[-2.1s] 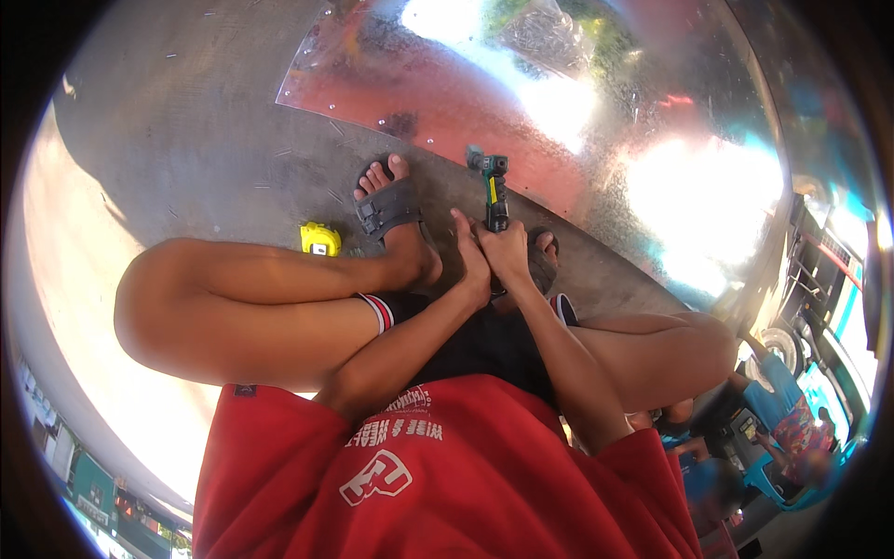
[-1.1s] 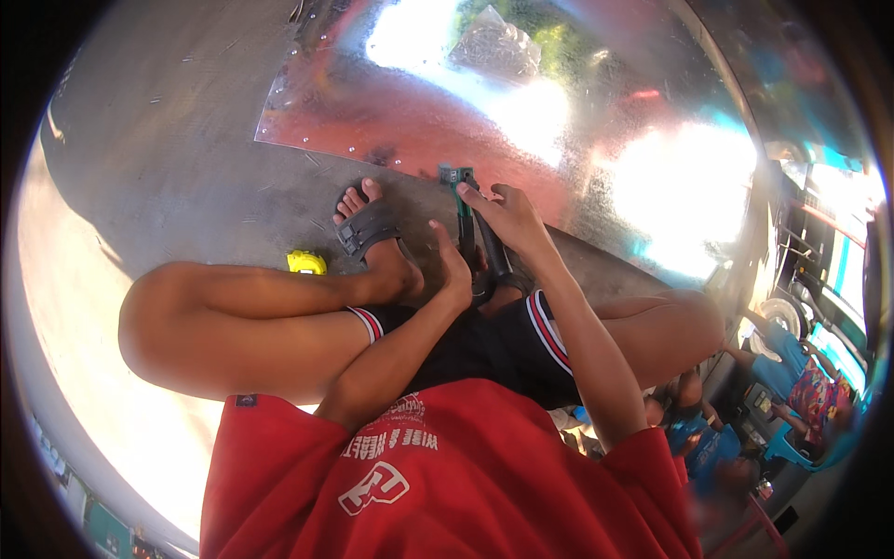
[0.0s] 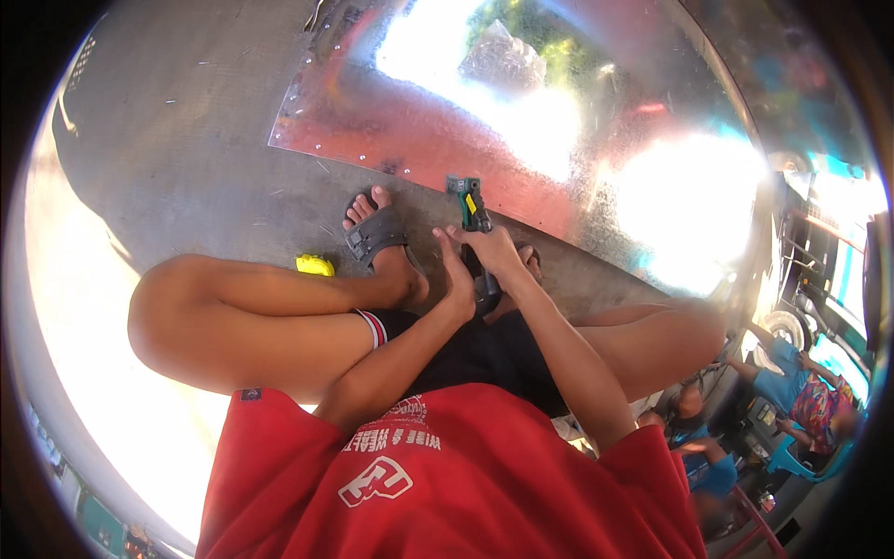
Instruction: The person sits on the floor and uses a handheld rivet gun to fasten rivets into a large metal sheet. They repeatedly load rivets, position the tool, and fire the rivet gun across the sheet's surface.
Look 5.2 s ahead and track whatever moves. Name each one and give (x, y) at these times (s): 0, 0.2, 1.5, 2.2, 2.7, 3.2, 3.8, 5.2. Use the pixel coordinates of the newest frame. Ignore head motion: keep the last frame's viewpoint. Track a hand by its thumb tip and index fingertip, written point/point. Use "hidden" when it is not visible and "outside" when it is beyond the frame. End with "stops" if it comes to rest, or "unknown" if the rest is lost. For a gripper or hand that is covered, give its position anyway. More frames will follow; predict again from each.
green and black hand rivet gun: (476, 221) (472, 225) (585, 207) (623, 213) (594, 238) (591, 268) (577, 260) (508, 192)
left hand: (433, 232)/(476, 239) (436, 237)/(472, 251) (539, 240)/(535, 244) (524, 238)/(526, 232) (543, 262)/(511, 259) (554, 316)/(540, 281) (548, 338)/(522, 286) (501, 212)/(502, 203)
right hand: (455, 231)/(465, 244) (455, 242)/(465, 256) (567, 240)/(560, 212) (583, 252)/(597, 205) (580, 293)/(573, 247) (575, 276)/(568, 262) (563, 267)/(558, 244) (521, 197)/(500, 208)

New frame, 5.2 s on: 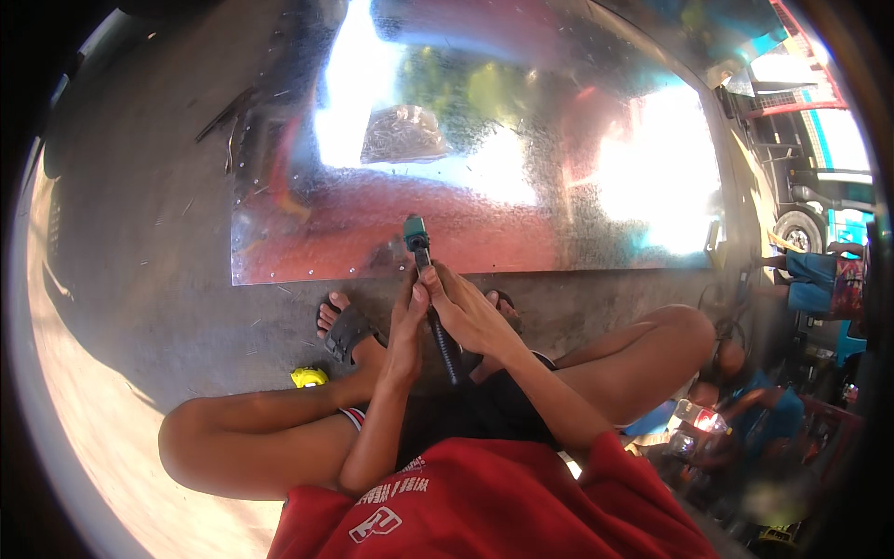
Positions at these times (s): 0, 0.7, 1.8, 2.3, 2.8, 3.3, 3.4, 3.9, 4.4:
green and black hand rivet gun: (423, 263) (405, 270) (395, 274) (393, 272) (419, 279) (466, 220) (466, 211) (466, 192) (469, 192)
small silver rivet: hidden (502, 157) (423, 201) (422, 197) (434, 217) hidden hidden hidden hidden
left hand: (421, 284)/(430, 271) (438, 315)/(418, 269) (420, 314)/(418, 268) (410, 328)/(423, 271) (430, 351)/(458, 275) (485, 241)/(486, 210) (493, 223)/(468, 203) (465, 190)/(465, 200) (454, 217)/(476, 240)
right hand: (424, 267)/(428, 277) (500, 155)/(505, 151) (423, 197)/(419, 189) (426, 196)/(420, 186) (455, 227)/(436, 206) (471, 162)/(456, 186) (456, 161)/(446, 188) (441, 159)/(449, 182) (451, 190)/(465, 202)

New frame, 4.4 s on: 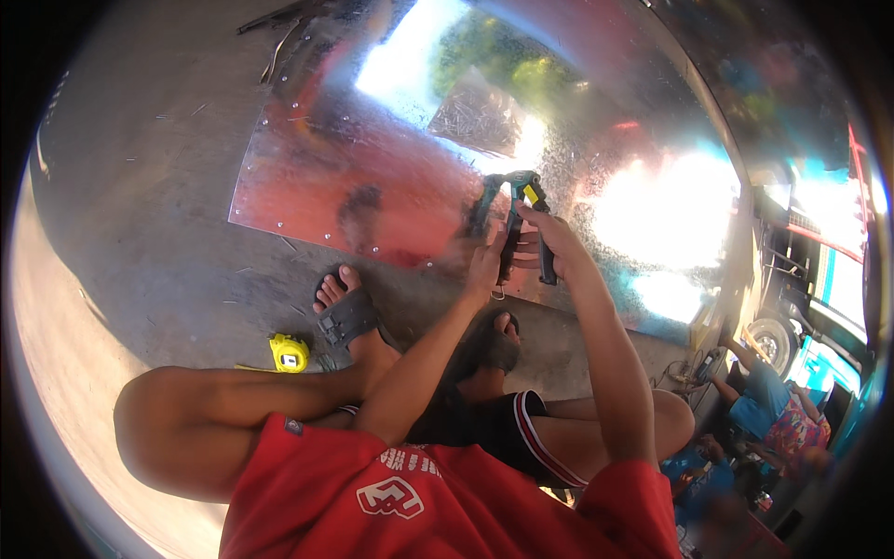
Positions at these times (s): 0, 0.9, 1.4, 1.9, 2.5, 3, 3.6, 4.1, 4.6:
green and black hand rivet gun: (527, 210) (520, 214) (527, 214) (516, 210) (515, 211) (513, 207) (514, 204) (517, 200) (504, 206)
left hand: (499, 227)/(510, 258) (484, 235)/(511, 253) (475, 230)/(512, 251) (477, 231)/(492, 228) (476, 228)/(496, 224) (469, 228)/(495, 227) (462, 223)/(496, 227) (461, 221)/(499, 238) (460, 226)/(492, 233)
right hand: (516, 205)/(518, 217) (498, 222)/(500, 238) (506, 213)/(504, 231) (496, 214)/(501, 235) (494, 219)/(499, 234) (487, 219)/(495, 240) (490, 219)/(497, 235) (497, 203)/(500, 224) (484, 213)/(488, 226)

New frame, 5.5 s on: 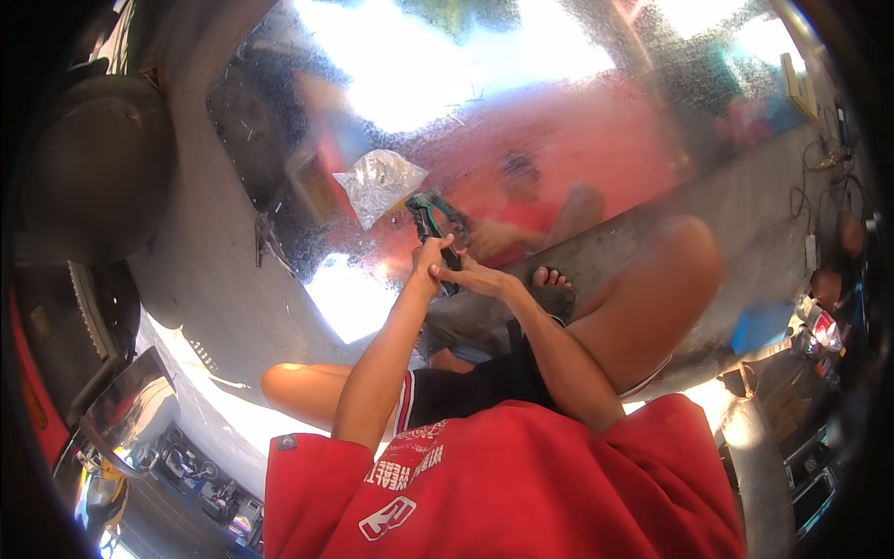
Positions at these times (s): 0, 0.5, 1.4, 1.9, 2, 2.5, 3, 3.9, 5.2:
green and black hand rivet gun: (430, 235) (429, 236) (378, 235) (282, 267) (257, 260) (253, 243) (294, 189) (276, 226) (379, 150)
left hand: (450, 231)/(450, 243) (451, 225)/(448, 235) (395, 248)/(400, 250) (277, 245)/(297, 251) (249, 254)/(274, 246) (246, 232)/(262, 225) (288, 171)/(302, 164) (275, 211)/(291, 199) (414, 174)/(404, 141)
right hand: (435, 271)/(446, 251) (438, 296)/(447, 275) (439, 281)/(445, 253) (404, 172)/(403, 167) (402, 174)/(402, 165) (398, 173)/(397, 168) (433, 175)/(435, 172) (421, 168)/(442, 149) (412, 238)/(409, 175)

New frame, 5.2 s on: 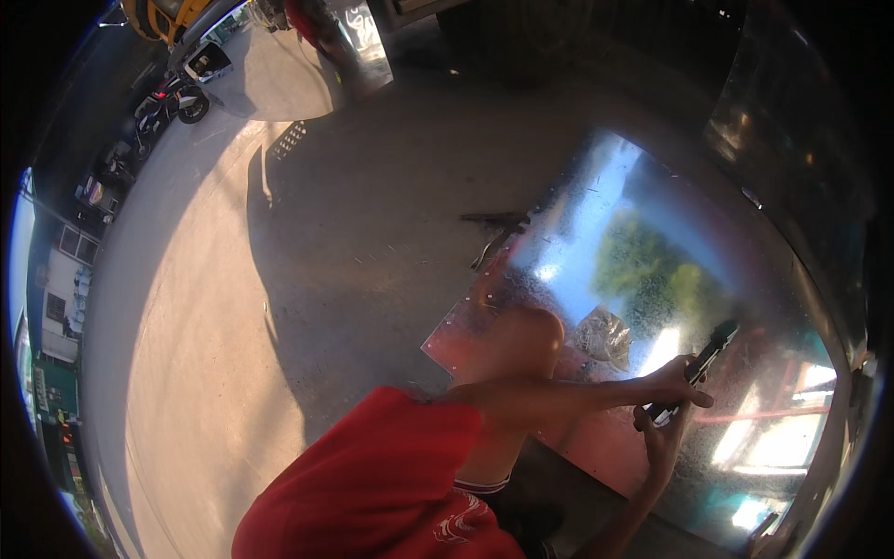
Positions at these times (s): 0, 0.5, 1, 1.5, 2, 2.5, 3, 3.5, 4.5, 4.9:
green and black hand rivet gun: (697, 368) (703, 377) (676, 372) (667, 356) (606, 385) (662, 371) (695, 404) (695, 406) (688, 423) (573, 479)
small silver rivet: hidden hidden hidden hidden (670, 399) (685, 417) (740, 407) (738, 419) (741, 425) hidden
left hand: (707, 404)/(699, 378) (698, 424)/(702, 399) (683, 425)/(685, 401) (669, 405)/(669, 379) (607, 412)/(609, 395) (665, 378)/(666, 384) (686, 420)/(695, 418) (684, 421)/(691, 419) (647, 452)/(683, 446) (575, 504)/(566, 472)
right hand: (637, 409)/(672, 386) (630, 418)/(677, 396) (617, 405)/(663, 392) (597, 404)/(647, 373) (670, 394)/(673, 399) (693, 418)/(692, 413) (746, 417)/(749, 408) (745, 425)/(748, 418) (729, 436)/(739, 419) (609, 445)/(588, 437)

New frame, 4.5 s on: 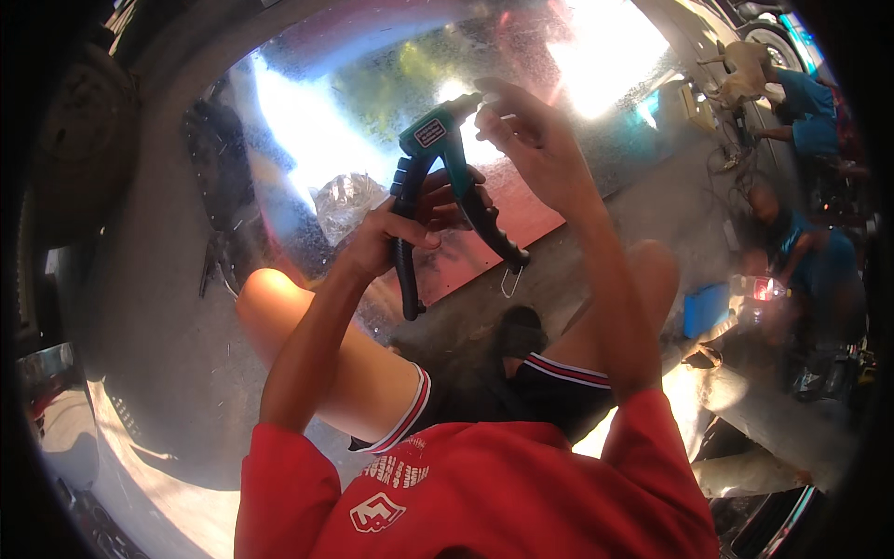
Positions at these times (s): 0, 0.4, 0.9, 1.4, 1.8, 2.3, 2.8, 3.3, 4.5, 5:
green and black hand rivet gun: (433, 170) (478, 293) (471, 307) (473, 305) (486, 293) (460, 275) (471, 277) (461, 297) (460, 301) (464, 304)
left hand: (428, 245)/(470, 180) (504, 307)/(472, 293) (492, 315)/(467, 308) (492, 309)/(485, 310) (507, 302)/(476, 298) (473, 259)/(447, 257) (459, 252)/(436, 251) (453, 249)/(432, 250) (457, 244)/(442, 247) (459, 245)/(447, 249)
right hand: (477, 121)/(482, 93) (457, 244)/(442, 258) (455, 271)/(451, 287) (450, 268)/(461, 283) (461, 267)/(451, 271) (361, 295)/(366, 301) (352, 304)/(361, 306) (358, 300)/(368, 301) (387, 283)/(400, 282) (399, 283)/(414, 281)

